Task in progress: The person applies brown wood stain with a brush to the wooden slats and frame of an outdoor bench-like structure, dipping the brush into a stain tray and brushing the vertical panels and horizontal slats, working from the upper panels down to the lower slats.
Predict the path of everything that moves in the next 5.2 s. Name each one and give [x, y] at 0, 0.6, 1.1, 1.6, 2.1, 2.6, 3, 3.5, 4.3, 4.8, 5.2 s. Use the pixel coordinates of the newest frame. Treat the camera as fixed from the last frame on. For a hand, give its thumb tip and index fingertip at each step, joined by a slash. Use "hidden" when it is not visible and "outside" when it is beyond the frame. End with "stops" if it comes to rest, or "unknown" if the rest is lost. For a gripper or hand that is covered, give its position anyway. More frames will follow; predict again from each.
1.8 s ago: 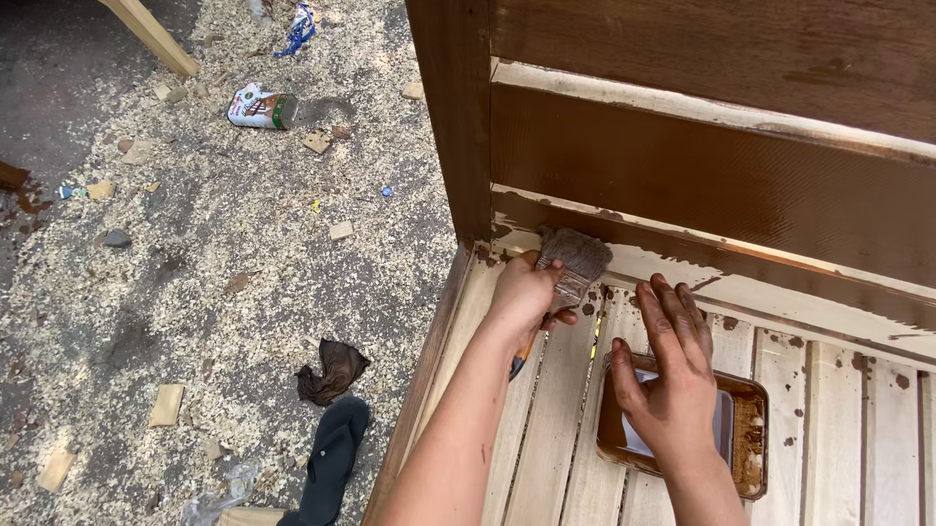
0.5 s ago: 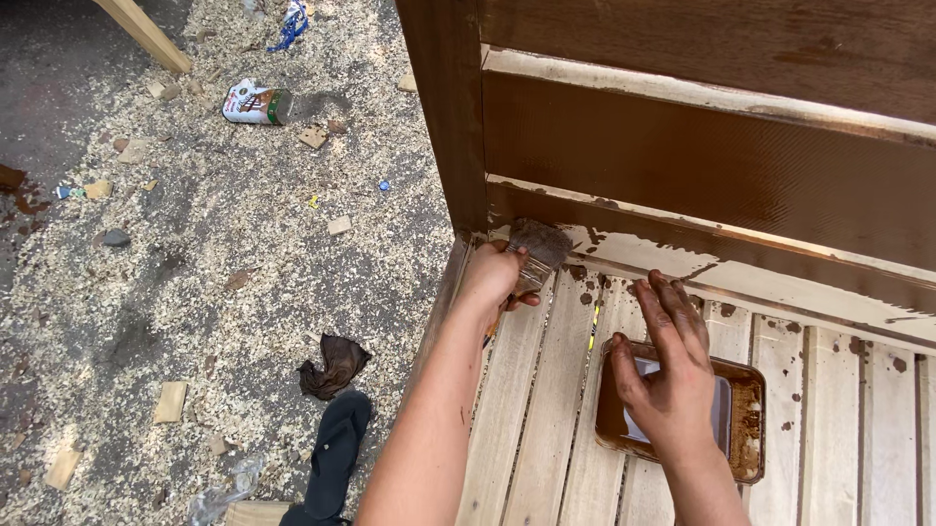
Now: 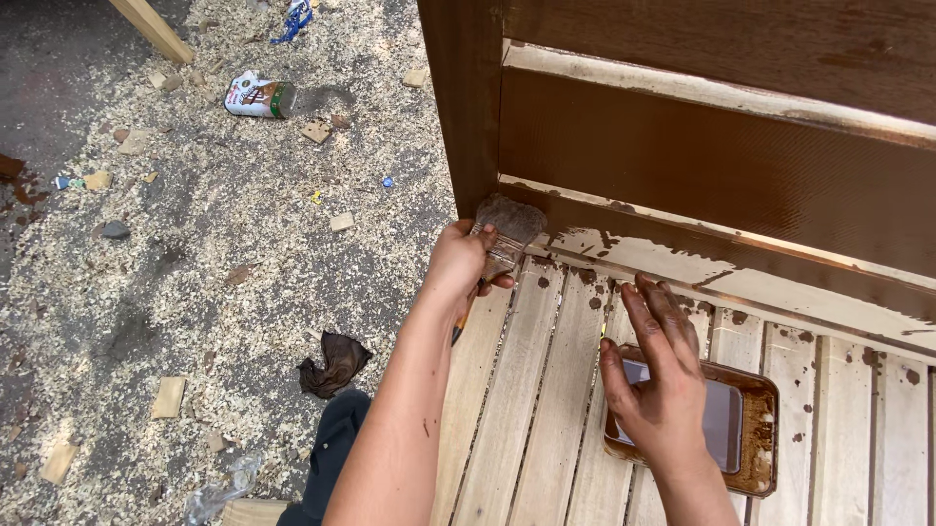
wide paintbrush: [494, 259] [497, 274] [498, 274] [559, 321] [525, 261] [552, 265] [554, 266] [521, 257] [546, 270] [588, 285] [707, 412]
left hand: [497, 228]/[484, 224] [494, 252]/[497, 257] [496, 251]/[505, 255] [539, 286]/[528, 283] [495, 292]/[498, 287] [503, 294]/[503, 286] [499, 291]/[501, 284] [493, 294]/[495, 285] [515, 296]/[518, 288] [517, 307]/[520, 298] [601, 383]/[591, 354]
right hand: [612, 346]/[632, 293] [599, 339]/[620, 285] [608, 348]/[627, 294] [577, 348]/[586, 305] [547, 283]/[546, 254] [566, 292]/[566, 273] [561, 287]/[559, 272] [548, 285]/[545, 273] [567, 291]/[566, 282] [603, 315]/[608, 299] [735, 439]/[736, 416]

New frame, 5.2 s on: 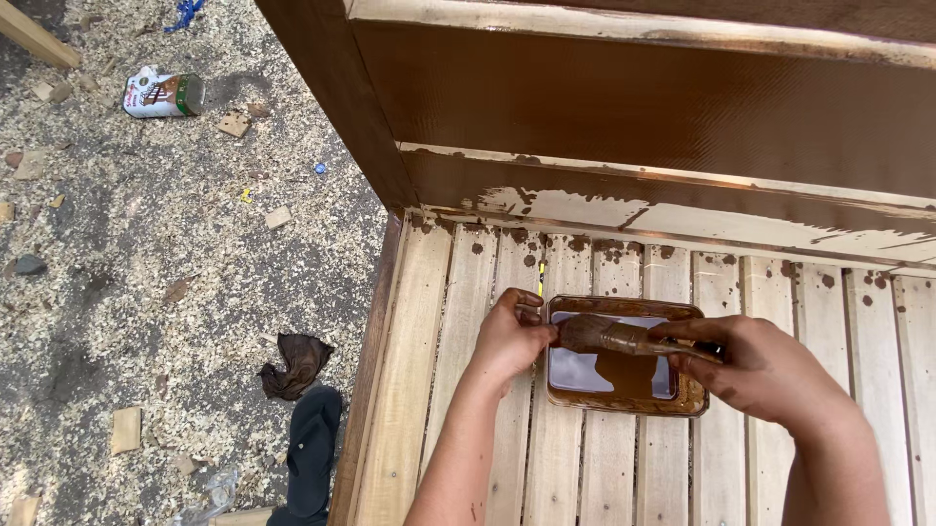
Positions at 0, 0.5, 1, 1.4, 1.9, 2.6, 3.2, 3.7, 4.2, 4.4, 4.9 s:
wide paintbrush: [645, 342] [625, 346] [554, 240] [661, 235] [697, 242] [643, 242] [642, 236] [584, 232] [560, 237] [749, 284] [648, 298]
rectangular plastic stain tray: [626, 355] [587, 346] [547, 336] [547, 336] [547, 336] [547, 336] [547, 336] [547, 336] [547, 336] [547, 336] [571, 349]
left hand: [547, 333]/[535, 307] [509, 326]/[507, 300] [474, 306]/[454, 279] [467, 287]/[450, 265] [465, 288]/[454, 264] [447, 281]/[435, 258] [442, 281]/[430, 257] [447, 281]/[436, 260] [459, 282]/[450, 258] [463, 297]/[451, 270] [492, 322]/[485, 293]
right hand: [670, 362]/[671, 341] [660, 368]/[643, 332] [595, 268]/[584, 247] [707, 243]/[690, 245] [741, 251]/[722, 258] [674, 260]/[644, 246] [689, 252]/[659, 242] [626, 247]/[591, 235] [602, 253]/[572, 244] [773, 317]/[772, 312] [636, 338]/[662, 319]

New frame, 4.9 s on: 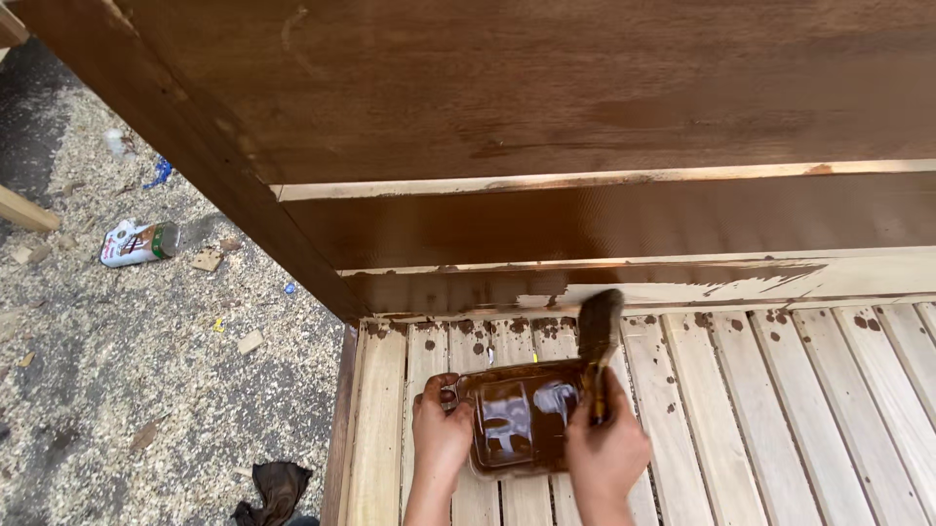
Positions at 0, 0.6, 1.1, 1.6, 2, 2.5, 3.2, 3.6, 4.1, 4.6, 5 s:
wide paintbrush: [595, 359] [718, 344] [630, 419] [666, 409] [618, 308] [720, 346] [645, 331] [671, 343] [622, 342] [585, 339] [614, 311]
rectangular plastic stain tray: [529, 418] [553, 421] [579, 420] [589, 412] stops
left hand: [461, 406]/[452, 380] [466, 406]/[466, 395] [496, 411]/[471, 370] [494, 392]/[484, 372] [494, 390]/[487, 373] [473, 387]/[471, 370] [481, 389]/[476, 376] [480, 396]/[482, 371] [494, 384]/[494, 362] [494, 384]/[495, 362] [502, 380]/[493, 360]
right hand: [593, 399]/[612, 376] [722, 389]/[736, 365] [658, 438]/[650, 407] [712, 429]/[704, 416] [673, 323]/[652, 311] [696, 373]/[724, 361] [639, 359]/[636, 362] [662, 364]/[660, 367] [624, 363]/[617, 367] [600, 360]/[601, 367] [647, 328]/[644, 309]

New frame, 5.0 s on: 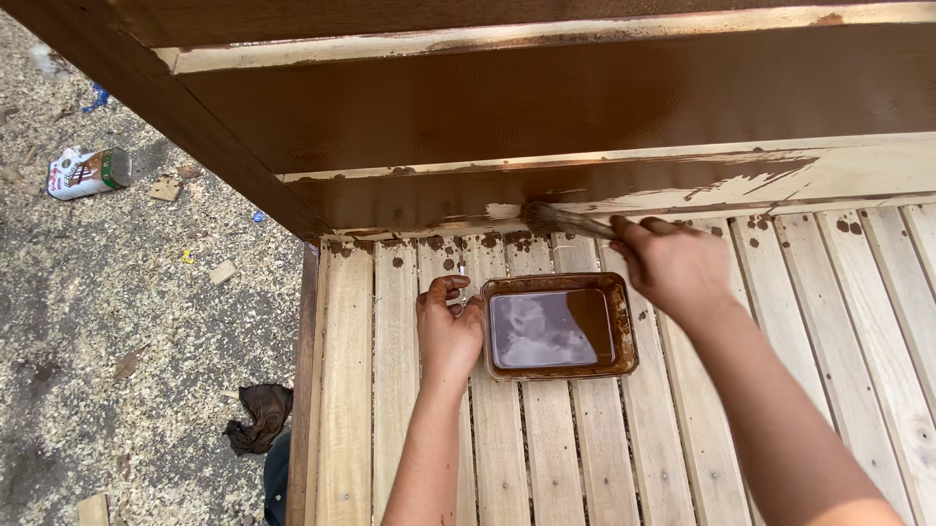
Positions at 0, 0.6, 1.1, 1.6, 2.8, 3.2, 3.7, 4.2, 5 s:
wide paintbrush: [589, 228] [607, 304] [617, 315] [577, 230] [590, 253] [563, 257] [554, 255] [676, 247] [562, 242]
left hand: [473, 303]/[464, 283] [466, 302]/[449, 282] [460, 308]/[453, 289] [478, 310]/[468, 291] [413, 301]/[411, 286] [416, 295]/[417, 277] [421, 293]/[421, 278] [417, 297]/[418, 277] [449, 301]/[447, 286]
right hand: [623, 244]/[621, 226] [639, 322]/[639, 302] [645, 328]/[648, 313] [625, 238]/[622, 225] [577, 256]/[572, 258] [559, 255]/[554, 256] [562, 253]/[560, 253] [698, 257]/[673, 241] [586, 254]/[573, 253]

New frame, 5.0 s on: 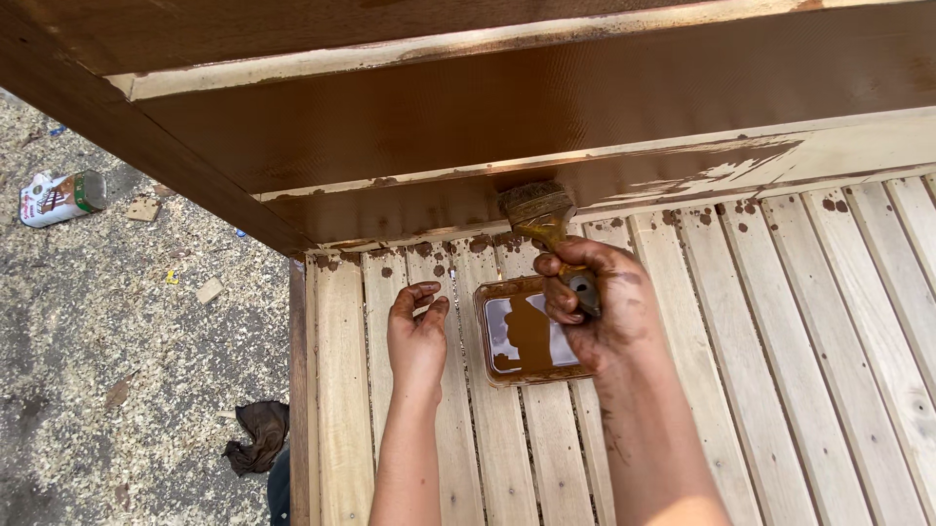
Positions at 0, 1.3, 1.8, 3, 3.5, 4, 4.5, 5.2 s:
wide paintbrush: [550, 238] [576, 251] [580, 251] [745, 280] [699, 227] [714, 217] [617, 251] [670, 358]
rectangular plastic stain tray: [551, 327] [551, 331] [582, 330] [610, 330] stops
left hand: [441, 304]/[437, 289] [469, 313]/[463, 301] [502, 316]/[501, 300] [522, 308]/[516, 288] [520, 307]/[512, 292] [524, 303]/[518, 289] [522, 306]/[511, 288] [512, 310]/[501, 290]
right hand: [575, 248]/[562, 248] [599, 255]/[596, 257] [573, 280]/[571, 268] [767, 322]/[740, 292] [684, 256]/[693, 234] [697, 256]/[700, 229] [617, 306]/[619, 277] [728, 373]/[695, 351]

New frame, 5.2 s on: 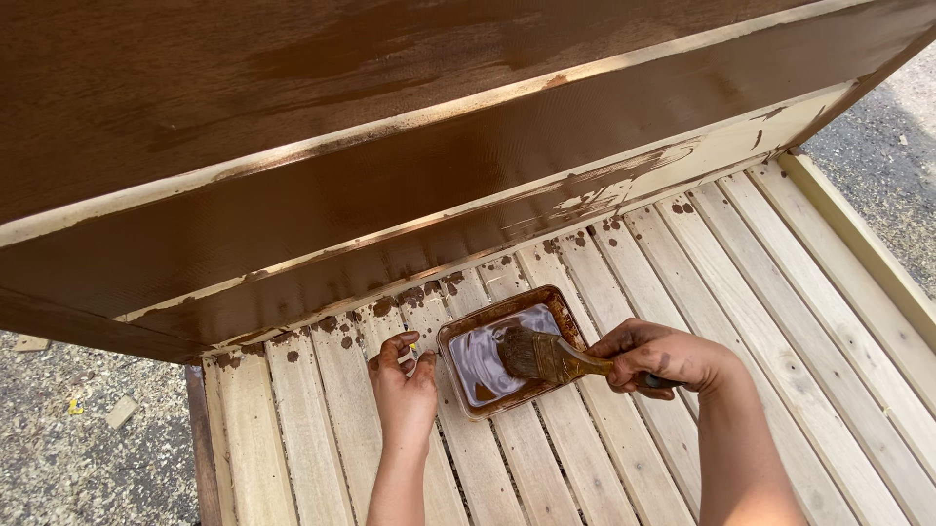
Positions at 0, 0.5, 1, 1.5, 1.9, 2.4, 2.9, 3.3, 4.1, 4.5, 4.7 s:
wide paintbrush: [576, 364] [672, 212] [668, 191] [662, 224] [485, 284] [592, 248] [562, 255] [520, 267] [552, 261] [645, 233] [524, 278]
right hand: [622, 366]/[597, 353] [701, 252]/[672, 233] [656, 219]/[651, 204] [653, 248]/[646, 224] [497, 331]/[498, 305] [595, 279]/[581, 260] [581, 285]/[567, 274] [535, 300]/[522, 291] [549, 286]/[545, 274] [625, 248]/[616, 239] [534, 298]/[523, 294]

